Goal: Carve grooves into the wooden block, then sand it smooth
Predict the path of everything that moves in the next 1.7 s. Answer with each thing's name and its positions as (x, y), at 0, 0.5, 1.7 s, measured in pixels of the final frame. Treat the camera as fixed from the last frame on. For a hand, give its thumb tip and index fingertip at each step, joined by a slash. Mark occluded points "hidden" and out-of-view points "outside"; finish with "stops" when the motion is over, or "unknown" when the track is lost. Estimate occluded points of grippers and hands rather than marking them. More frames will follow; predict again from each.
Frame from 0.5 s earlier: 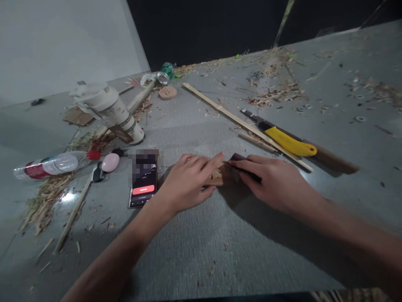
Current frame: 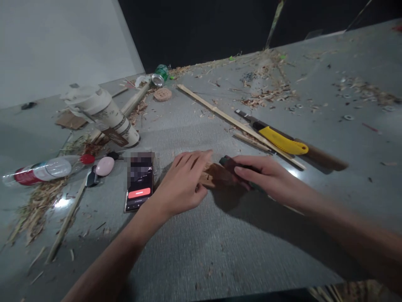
folded dark sandpaper: (235, 169) (246, 178) (230, 176)
grooved wooden block: (211, 177) (212, 182) (212, 187)
left hand: (200, 183)/(216, 156) (212, 193)/(217, 169) (221, 202)/(218, 168)
right hand: (233, 170)/(227, 178) (238, 174)/(233, 181) (227, 175)/(218, 171)

